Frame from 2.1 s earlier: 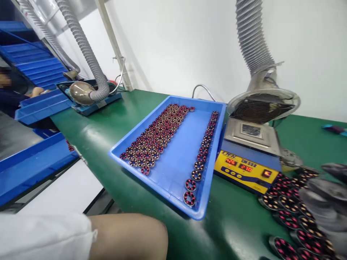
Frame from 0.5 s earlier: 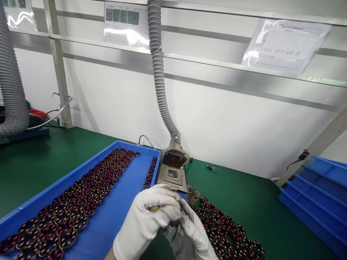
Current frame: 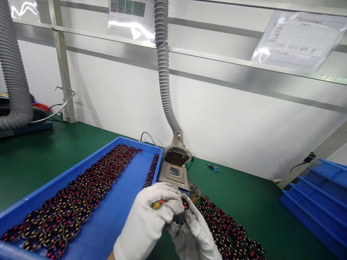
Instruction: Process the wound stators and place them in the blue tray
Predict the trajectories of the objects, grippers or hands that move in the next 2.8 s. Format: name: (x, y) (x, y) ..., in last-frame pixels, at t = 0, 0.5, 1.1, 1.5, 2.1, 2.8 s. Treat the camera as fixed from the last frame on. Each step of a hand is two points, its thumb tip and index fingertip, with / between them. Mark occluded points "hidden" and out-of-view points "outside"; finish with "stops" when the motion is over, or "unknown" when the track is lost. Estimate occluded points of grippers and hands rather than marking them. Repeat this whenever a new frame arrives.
wound stator with red coils: (181, 209) (189, 215) (186, 216) (188, 210) (185, 216) (179, 220)
left hand: (175, 201)/(182, 206) (191, 231)/(201, 207) (172, 215)/(183, 216) (176, 201)/(180, 185) (179, 203)/(181, 195) (177, 197)/(179, 190)
right hand: (185, 211)/(182, 196) (201, 208)/(187, 198) (197, 216)/(183, 198) (179, 209)/(195, 202) (180, 215)/(189, 216) (173, 217)/(183, 217)

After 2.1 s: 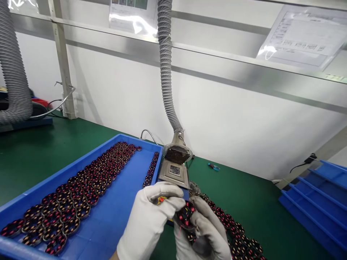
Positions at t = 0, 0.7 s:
wound stator with red coils: (186, 214) (180, 218)
right hand: (180, 214)/(190, 215) (173, 215)/(184, 216)

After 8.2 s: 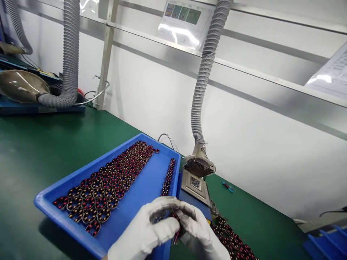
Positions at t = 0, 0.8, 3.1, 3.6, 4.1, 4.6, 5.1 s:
wound stator with red coils: (175, 222) (164, 252) hidden hidden hidden hidden hidden
left hand: (176, 220)/(181, 202) (150, 201)/(148, 188) unknown
right hand: (179, 213)/(169, 210) (167, 243)/(162, 234) unknown

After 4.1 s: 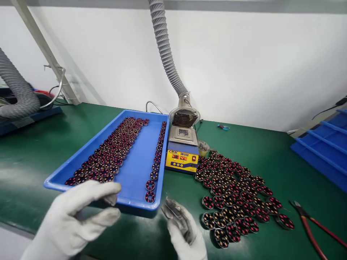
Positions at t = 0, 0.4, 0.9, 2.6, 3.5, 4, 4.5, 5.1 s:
wound stator with copper coils: hidden hidden hidden (212, 179) (199, 156) (203, 161) (196, 154) (192, 154)
right hand: (173, 219)/(175, 204) (178, 210)/(178, 200) (210, 211)/(200, 207) (253, 139)/(245, 135) (206, 162)/(205, 151) (227, 153)/(216, 151) unknown

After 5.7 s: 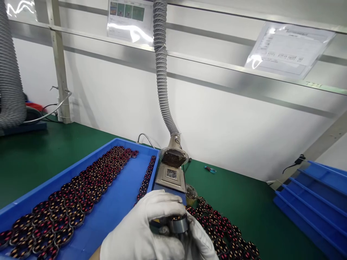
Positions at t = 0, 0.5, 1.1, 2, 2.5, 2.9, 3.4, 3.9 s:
left hand: (176, 250)/(188, 214) (162, 202)/(165, 199) (169, 217)/(176, 224) (177, 239)/(187, 212) (163, 215)/(171, 207) (156, 214)/(162, 203) (165, 208)/(168, 195) (172, 207)/(169, 191)
right hand: (189, 216)/(176, 207) (179, 217)/(170, 204) (174, 217)/(169, 203) (189, 214)/(173, 205) (189, 221)/(172, 204) (188, 221)/(175, 206) (176, 221)/(188, 218) (179, 223)/(184, 229)

